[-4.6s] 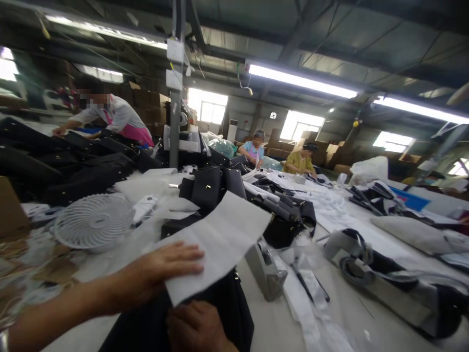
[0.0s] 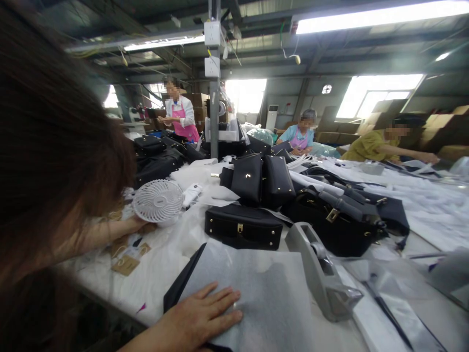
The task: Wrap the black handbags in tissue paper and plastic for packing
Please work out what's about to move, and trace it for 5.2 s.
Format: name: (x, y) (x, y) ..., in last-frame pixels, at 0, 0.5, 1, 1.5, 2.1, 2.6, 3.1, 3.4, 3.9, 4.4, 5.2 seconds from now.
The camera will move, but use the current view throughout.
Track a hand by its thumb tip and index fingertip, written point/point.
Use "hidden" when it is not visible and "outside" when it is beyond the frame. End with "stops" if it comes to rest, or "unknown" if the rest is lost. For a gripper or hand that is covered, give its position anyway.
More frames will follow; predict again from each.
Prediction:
white tissue paper sheet: (245, 296) (248, 299) (240, 299) (238, 295) (235, 293) (233, 291) (232, 295) (232, 296) (232, 296) (232, 295) (233, 293)
left hand: outside/(243, 314) outside/(245, 315) (204, 341)/(244, 317) (203, 330)/(243, 317) (209, 318)/(238, 326) (204, 316)/(235, 322) (204, 319)/(235, 324) (197, 321)/(232, 321) (195, 324)/(230, 318) (198, 326)/(230, 315) (214, 338)/(235, 310)

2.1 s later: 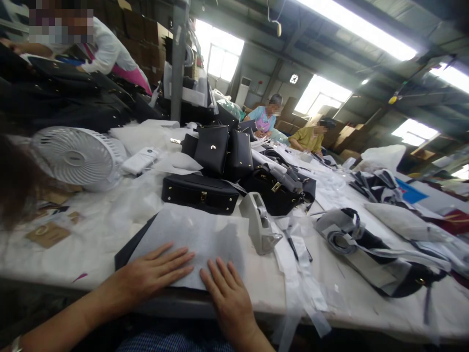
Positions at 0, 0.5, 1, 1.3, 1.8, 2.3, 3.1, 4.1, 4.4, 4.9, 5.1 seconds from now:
left hand: (165, 271)/(193, 270) (160, 270)/(191, 268) (160, 272)/(190, 270) (152, 275)/(188, 267) (150, 278)/(187, 266) (153, 279)/(186, 264) (170, 283)/(191, 260) (164, 281)/(187, 264) stops
right hand: (214, 290)/(201, 273) (190, 303)/(201, 271) (190, 270)/(196, 245) (187, 276)/(194, 245) (191, 275)/(193, 261) (191, 270)/(188, 259) (195, 271)/(192, 253) (195, 275)/(194, 258) (194, 270)/(191, 258) (192, 286)/(192, 257) (193, 285)/(191, 258)

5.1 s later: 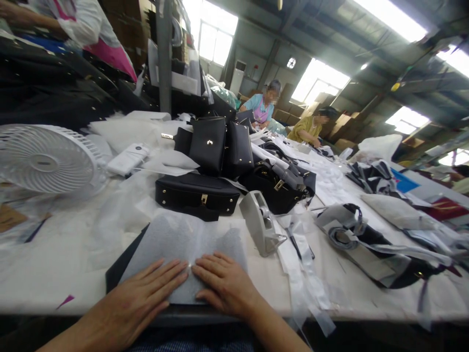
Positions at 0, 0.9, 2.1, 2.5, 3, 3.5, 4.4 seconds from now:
left hand: (164, 297)/(187, 277) (168, 297)/(188, 274) (172, 292)/(181, 276) (153, 287)/(184, 279) (152, 285)/(188, 268) (167, 282)/(183, 267) (163, 282)/(182, 272)
right hand: (195, 301)/(192, 270) (194, 294)/(193, 259) (192, 302)/(187, 273) (190, 299)/(184, 276) stops

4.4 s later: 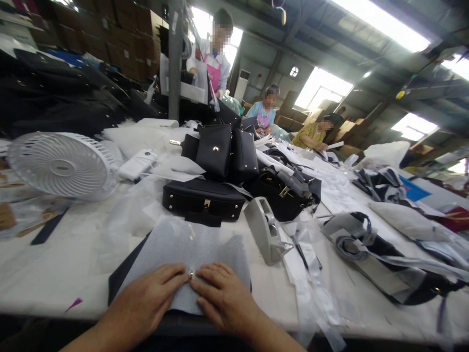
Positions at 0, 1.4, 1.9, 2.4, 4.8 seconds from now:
white tissue paper sheet: (189, 266) hidden (187, 271) (187, 265) (196, 246)
black handbag with gold clasp: (183, 276) (186, 269) (183, 279) (182, 272) (196, 247)
right hand: (199, 304)/(190, 283) (201, 216)/(204, 214) (208, 224)/(201, 221) (211, 242)/(207, 226) (204, 242)/(213, 248)

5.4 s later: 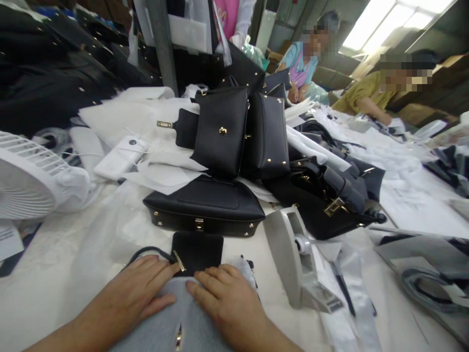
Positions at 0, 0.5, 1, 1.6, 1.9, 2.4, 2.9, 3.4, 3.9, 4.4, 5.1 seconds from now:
white tissue paper sheet: (182, 318) (176, 348) (171, 351) outside (174, 337) (171, 346) (175, 332) (179, 327) (181, 329) (171, 345) outside
black handbag with gold clasp: (183, 308) (172, 338) (172, 338) (172, 338) (179, 313) (171, 338) (175, 328) (173, 327) (179, 318) (170, 335) (171, 340)
left hand: (177, 297)/(181, 269) outside/(186, 315) outside/(181, 313) (170, 345)/(183, 330) (171, 346)/(185, 331) (172, 349)/(185, 324) (174, 339)/(187, 314) (174, 336)/(187, 316) (175, 335)/(189, 312) (173, 350)/(184, 319) outside
right hand: (198, 300)/(188, 285) (193, 313)/(184, 293) outside/(188, 331) (197, 317)/(196, 291) (197, 241)/(202, 229) (190, 258)/(191, 254) (178, 283)/(181, 255) (143, 239)/(124, 220) (195, 250)/(199, 242) (189, 315)/(173, 301) (182, 345)/(173, 338)

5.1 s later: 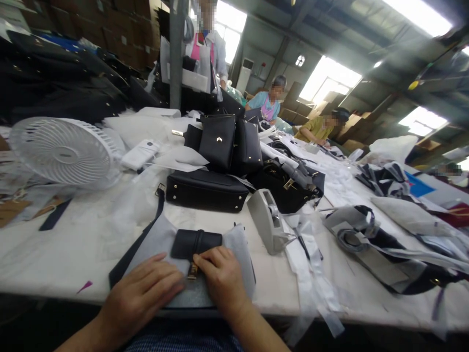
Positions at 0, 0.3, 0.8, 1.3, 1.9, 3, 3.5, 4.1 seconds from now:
left hand: (174, 283)/(183, 273) (170, 288)/(191, 281) (170, 289)/(189, 280) (181, 285)/(192, 275) (186, 270)/(195, 263) (195, 264)/(189, 269) (193, 256)/(193, 265) (191, 257)/(190, 262)
right hand: (199, 261)/(192, 258) (203, 265)/(192, 258) (205, 268)/(193, 257) (195, 280)/(193, 259) (194, 282)/(196, 258) (194, 278)/(200, 259) (195, 281)/(199, 259) (194, 282)/(203, 239)

